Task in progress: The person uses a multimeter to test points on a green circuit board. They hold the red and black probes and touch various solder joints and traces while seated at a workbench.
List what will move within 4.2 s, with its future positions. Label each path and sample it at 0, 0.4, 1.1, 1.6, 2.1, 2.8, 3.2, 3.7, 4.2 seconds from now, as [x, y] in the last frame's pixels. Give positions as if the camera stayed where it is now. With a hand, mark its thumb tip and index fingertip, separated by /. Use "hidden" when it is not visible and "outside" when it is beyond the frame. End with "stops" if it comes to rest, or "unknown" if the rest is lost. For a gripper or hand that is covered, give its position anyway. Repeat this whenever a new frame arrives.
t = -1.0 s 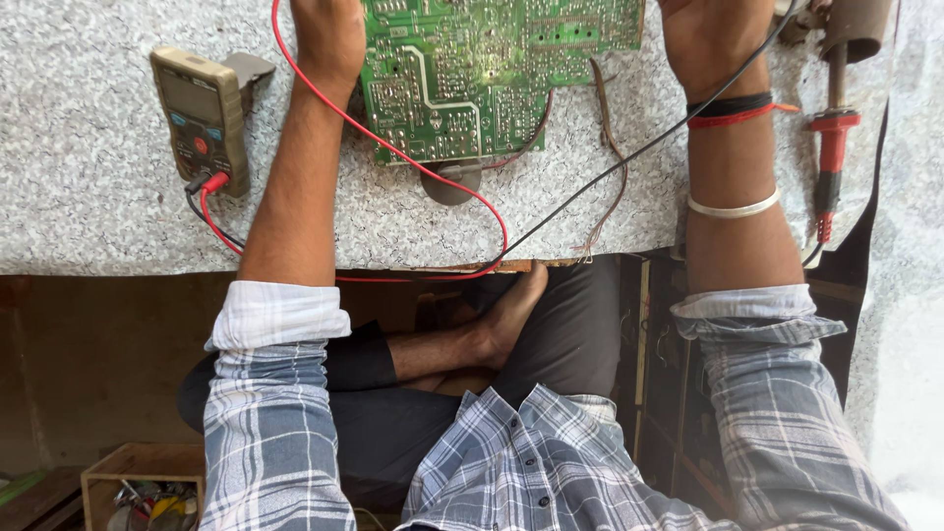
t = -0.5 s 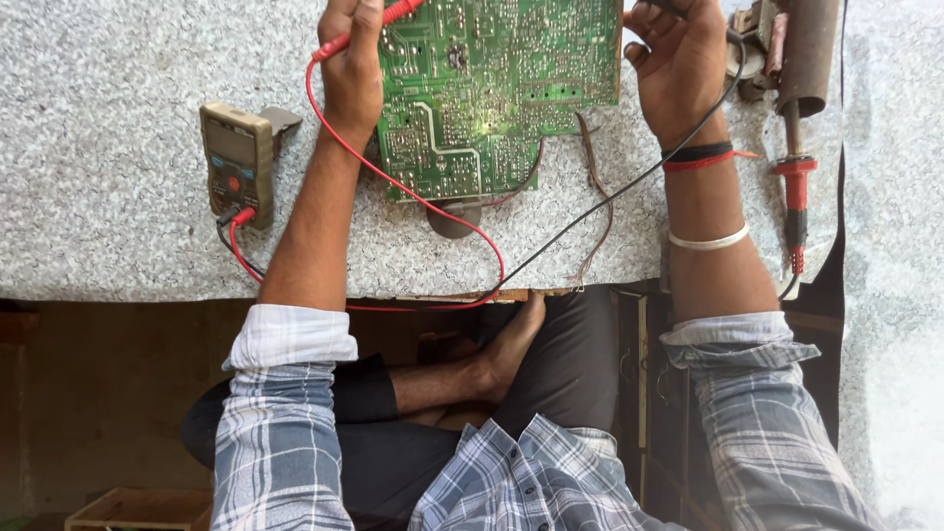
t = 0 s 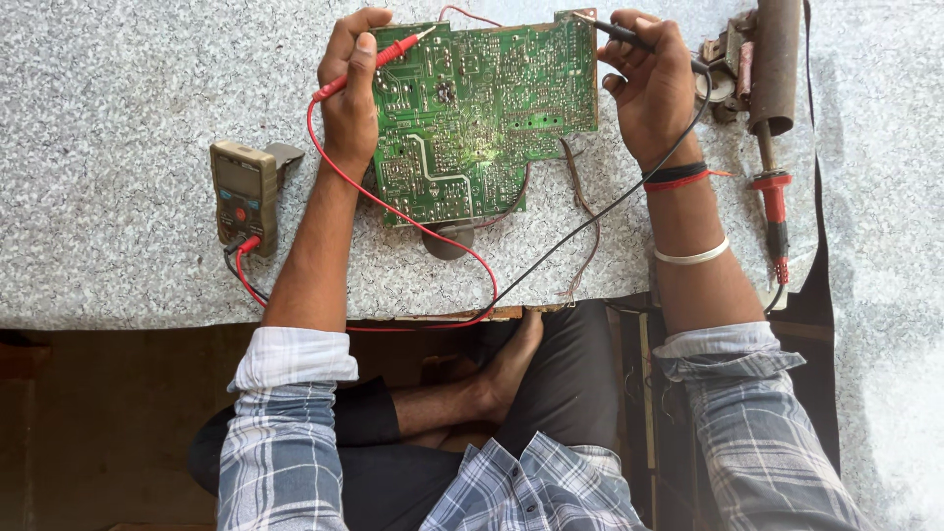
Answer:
black multimeter probe: [628, 37] [629, 36] [624, 36] [658, 28] [637, 39] [672, 56] [663, 57] [689, 55] [702, 46]
left hand: [362, 42]/[387, 23] [363, 39]/[388, 18] [364, 40]/[389, 20] [368, 37]/[392, 20] [369, 37]/[393, 20] stops
right hand: [652, 27]/[623, 19] [651, 26]/[623, 19] [651, 28]/[623, 19] [716, 3]/[645, 6] [687, 8]/[620, 23] [641, 25]/[634, 17] [636, 31]/[632, 32] [667, 20]/outside [665, 42]/outside

